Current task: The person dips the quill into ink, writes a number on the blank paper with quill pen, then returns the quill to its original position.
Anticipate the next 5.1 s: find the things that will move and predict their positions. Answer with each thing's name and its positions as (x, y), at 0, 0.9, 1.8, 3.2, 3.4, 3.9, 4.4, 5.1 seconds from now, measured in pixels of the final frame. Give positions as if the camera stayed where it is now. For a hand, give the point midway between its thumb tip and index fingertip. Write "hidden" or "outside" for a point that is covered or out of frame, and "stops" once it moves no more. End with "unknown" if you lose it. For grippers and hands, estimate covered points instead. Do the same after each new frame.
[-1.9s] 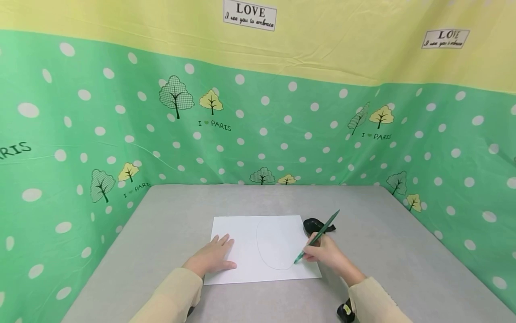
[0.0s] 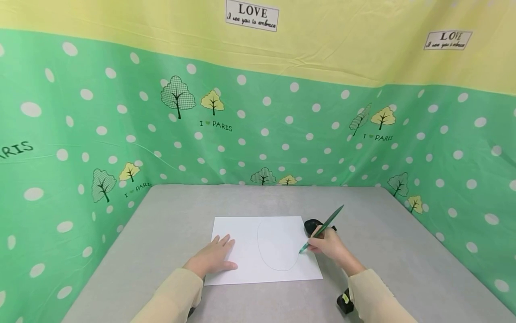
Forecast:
green feather quill pen: (322, 230) (321, 224) (316, 221) (309, 215) (307, 215) (304, 214) (300, 213) (294, 213)
right hand: (309, 243) (308, 237) (304, 233) (298, 228) (296, 228) (293, 226) (290, 226) (284, 226)

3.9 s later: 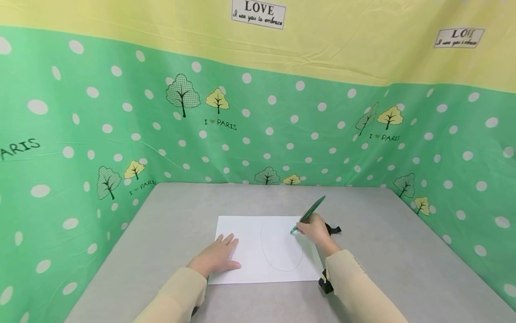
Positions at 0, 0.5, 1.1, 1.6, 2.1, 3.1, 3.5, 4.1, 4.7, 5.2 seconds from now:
green feather quill pen: (309, 214) (305, 214) (298, 213) (296, 213) (293, 214) (288, 215) (285, 216) (284, 217) stops
right hand: (297, 227) (294, 226) (288, 226) (285, 226) (283, 226) (278, 227) (274, 228) stops

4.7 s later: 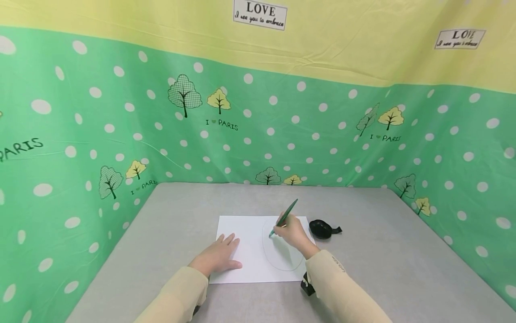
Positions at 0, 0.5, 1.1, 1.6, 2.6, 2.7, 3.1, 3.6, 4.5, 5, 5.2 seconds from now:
green feather quill pen: (283, 218) (282, 219) (280, 221) (279, 222) (277, 224) (277, 224) (280, 222) (288, 217) (306, 214) (319, 213) (324, 213)
right hand: (274, 229) (272, 230) (270, 233) (269, 234) (268, 236) (268, 236) (269, 234) (276, 229) (293, 225) (306, 224) (310, 223)

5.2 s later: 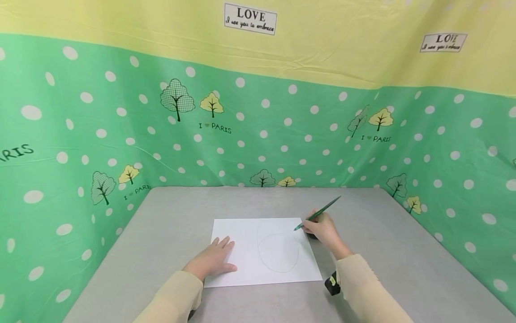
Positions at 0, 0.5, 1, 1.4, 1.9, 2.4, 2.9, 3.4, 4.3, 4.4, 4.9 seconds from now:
green feather quill pen: (318, 214) (328, 214) (339, 215) (344, 214) (344, 215) (338, 217) (330, 228) (333, 237) (336, 243) (336, 245) (338, 252)
right hand: (304, 224) (314, 224) (324, 224) (328, 220) (328, 219) (332, 214) (327, 215) (328, 222) (330, 233) (330, 234) (331, 243)

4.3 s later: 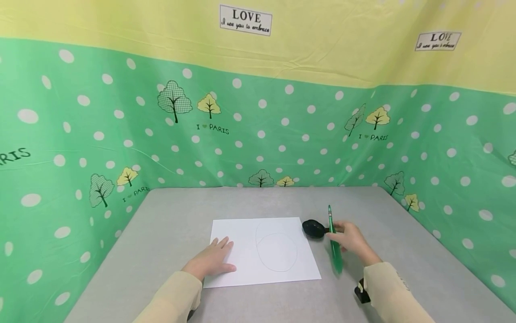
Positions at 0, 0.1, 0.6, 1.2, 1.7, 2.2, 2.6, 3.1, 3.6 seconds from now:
green feather quill pen: (334, 241) (334, 244) (336, 250) (336, 253) stops
right hand: (328, 231) (328, 233) (329, 242) (329, 244) (329, 245) (329, 246) (329, 246) (330, 239) unknown

